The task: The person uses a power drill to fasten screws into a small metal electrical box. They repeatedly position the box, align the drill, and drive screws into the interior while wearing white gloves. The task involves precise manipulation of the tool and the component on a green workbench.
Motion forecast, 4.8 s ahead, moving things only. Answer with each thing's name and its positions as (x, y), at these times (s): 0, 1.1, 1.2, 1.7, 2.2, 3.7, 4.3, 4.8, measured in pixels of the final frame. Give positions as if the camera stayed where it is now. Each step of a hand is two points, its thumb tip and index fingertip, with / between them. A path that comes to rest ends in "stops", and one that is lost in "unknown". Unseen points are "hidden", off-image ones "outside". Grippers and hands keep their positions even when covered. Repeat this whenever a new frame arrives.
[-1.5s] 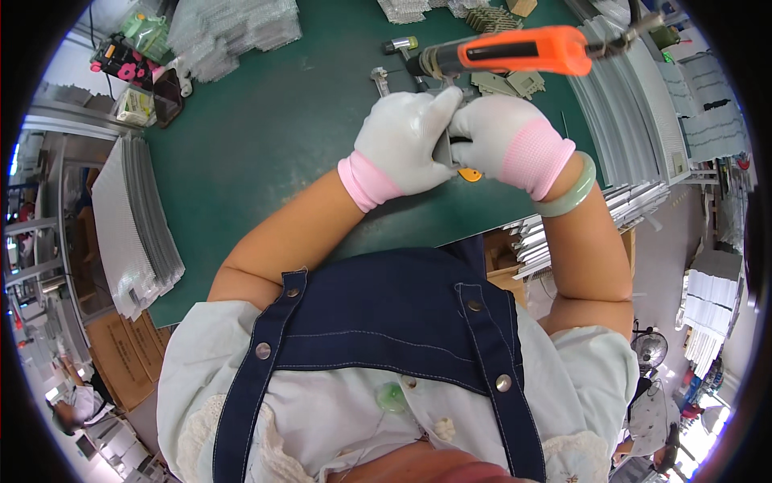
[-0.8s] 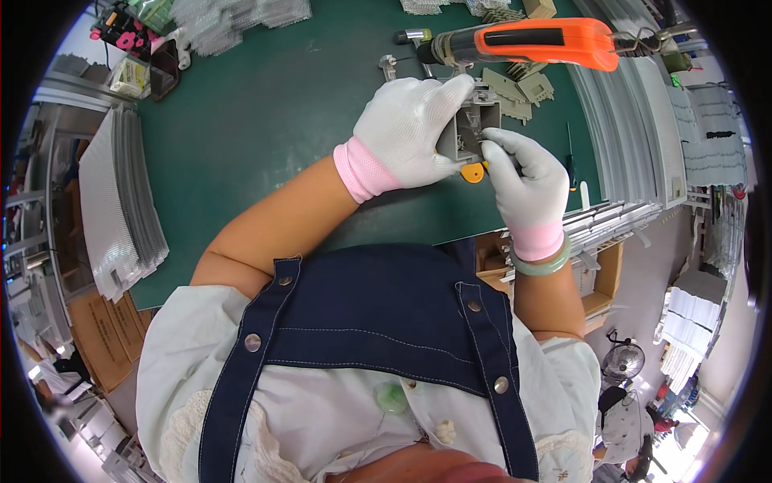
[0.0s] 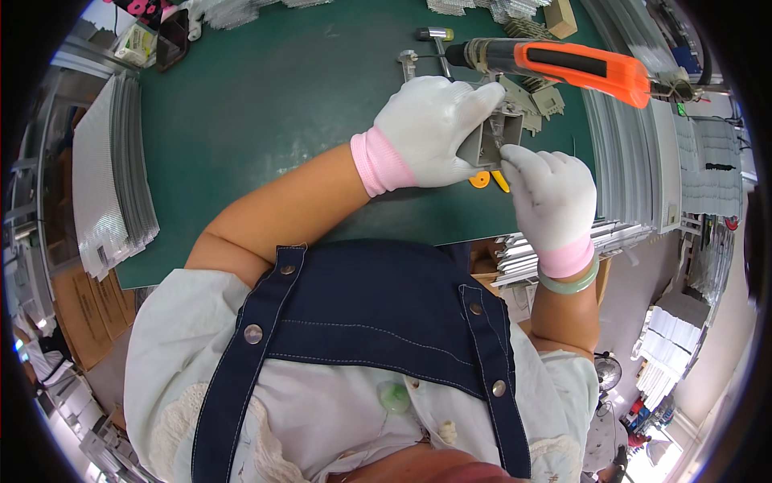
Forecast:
right hand: (509, 168)/(510, 153) (510, 155)/(509, 139) (512, 150)/(511, 137) (500, 159)/(502, 137) (512, 151)/(513, 137) (518, 145)/(517, 146) (513, 150)/(516, 141) (507, 160)/(510, 139)

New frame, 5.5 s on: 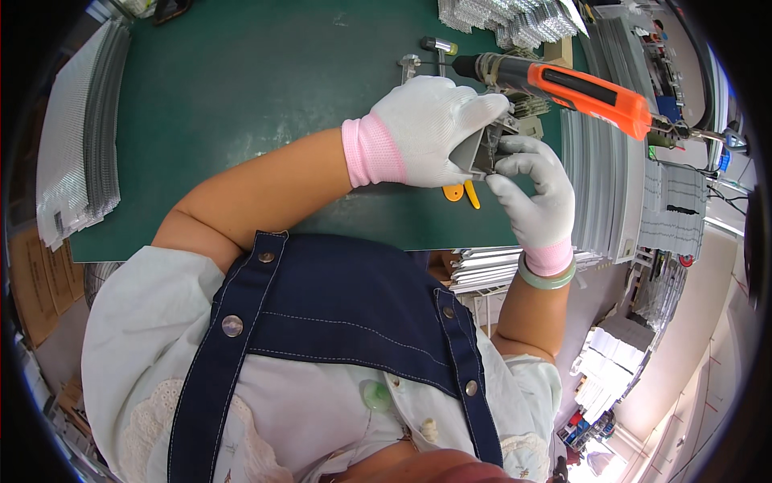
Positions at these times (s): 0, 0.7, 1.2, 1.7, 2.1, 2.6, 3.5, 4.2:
grey metal box-section housing: (481, 150) (485, 149) (486, 149) (488, 148) (509, 89) (514, 146) (515, 242) (511, 228)
orange and black power drill: (556, 85) (556, 85) (556, 85) (556, 85) (556, 85) (556, 85) (606, 161) (592, 114)
left hand: (470, 169)/(499, 105) (473, 169)/(500, 103) (473, 168)/(502, 104) (472, 168)/(503, 102) (495, 118)/(511, 49) (502, 166)/(533, 100) (484, 271)/(551, 196) (486, 251)/(554, 187)
right hand: (492, 184)/(500, 163) (506, 174)/(513, 162) (511, 188)/(519, 180) (509, 180)/(510, 171) (537, 174)/(547, 160) (527, 184)/(534, 154) (580, 152)/(586, 142) (568, 120)/(566, 111)

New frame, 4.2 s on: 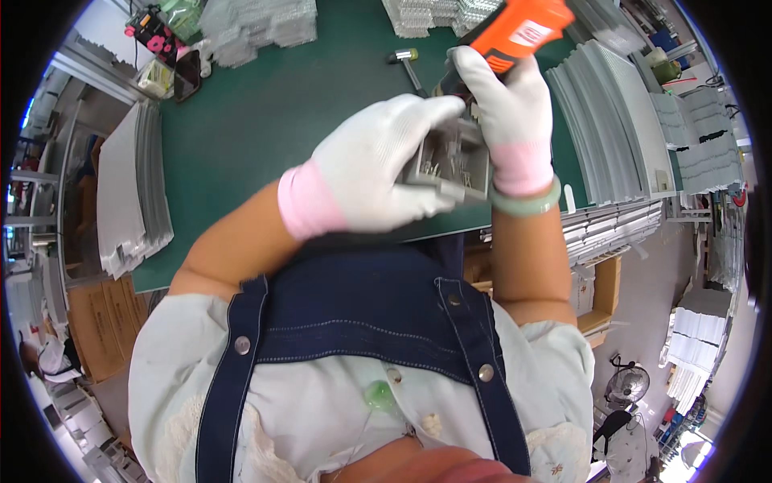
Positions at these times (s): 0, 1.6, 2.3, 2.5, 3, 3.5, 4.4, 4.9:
grey metal box-section housing: (449, 163) (418, 109) (417, 120) (417, 119) (428, 110) (428, 108) stops
orange and black power drill: (501, 42) (416, 30) stops
left hand: (444, 197)/(463, 108) (421, 122)/(424, 71) (417, 130)/(424, 83) (418, 130)/(424, 83) (427, 131)/(422, 76) (429, 122)/(421, 70) stops
right hand: (456, 53)/(467, 51) (425, 114)/(422, 102) (416, 129)/(421, 137) (414, 130)/(420, 137) (437, 120)/(440, 118) (444, 114)/(443, 106) (426, 117)/(435, 112) (429, 110)/(433, 107)

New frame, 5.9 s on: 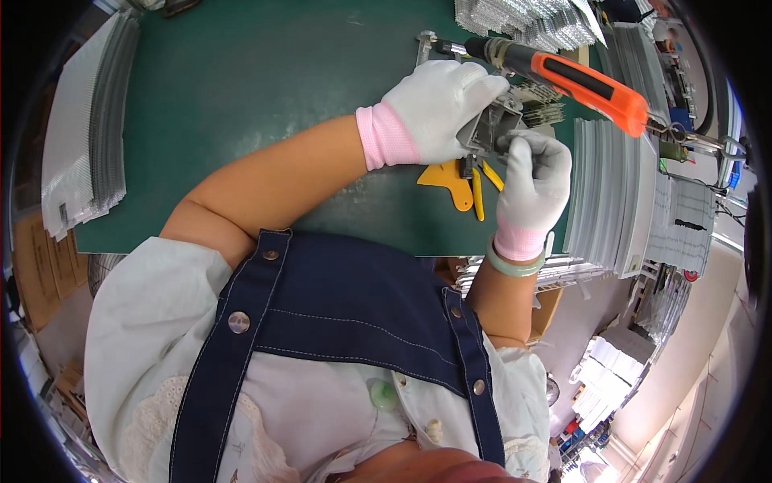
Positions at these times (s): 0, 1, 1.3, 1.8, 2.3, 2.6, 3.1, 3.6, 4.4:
grey metal box-section housing: (491, 128) (495, 134) (502, 130) (508, 146) (502, 161) (502, 176) (499, 173) (516, 287) (476, 322)
orange and black power drill: (561, 76) (561, 76) (561, 76) (561, 76) (561, 76) (561, 76) (561, 76) (630, 207) (545, 293)
left hand: (477, 133)/(504, 84) (483, 153)/(509, 97) (489, 143)/(515, 84) (483, 161)/(536, 117) (490, 178)/(530, 126) (492, 193)/(535, 142) (491, 182)/(535, 135) (483, 300)/(555, 251) (458, 336)/(494, 309)
right hand: (518, 139)/(519, 140) (494, 174)/(496, 142) (525, 185)/(552, 155) (444, 178)/(449, 175) (526, 184)/(529, 175) (507, 193)/(517, 183) (518, 196)/(523, 168) (620, 207)/(611, 170) (522, 295)/(531, 281)

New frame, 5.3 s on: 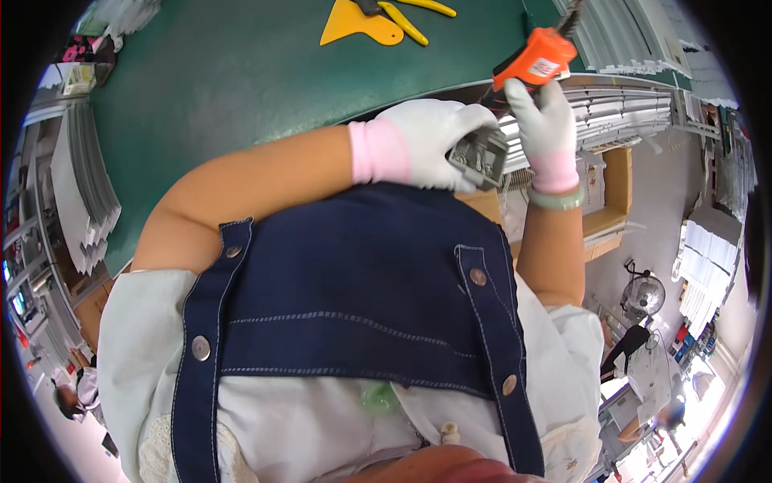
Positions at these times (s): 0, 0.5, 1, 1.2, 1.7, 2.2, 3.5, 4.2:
grey metal box-section housing: (479, 156) (487, 167) (489, 145) (487, 157) (491, 149) (495, 153) (503, 163) (525, 170)
orange and black power drill: (528, 65) (537, 62) (526, 55) (532, 60) (526, 59) (539, 61) (541, 50) (559, 41)
left hand: (462, 184)/(486, 130) (472, 197)/(498, 135) (477, 177)/(496, 120) (474, 187)/(495, 129) (476, 169)/(496, 121) (481, 183)/(499, 121) (486, 193)/(507, 121) (506, 173)/(515, 113)
right hand: (503, 80)/(515, 80) (512, 77)/(518, 73) (505, 68)/(514, 68) (507, 74)/(515, 73) (506, 68)/(516, 68) (512, 74)/(521, 73) (520, 64)/(522, 55) (546, 151)/(535, 126)

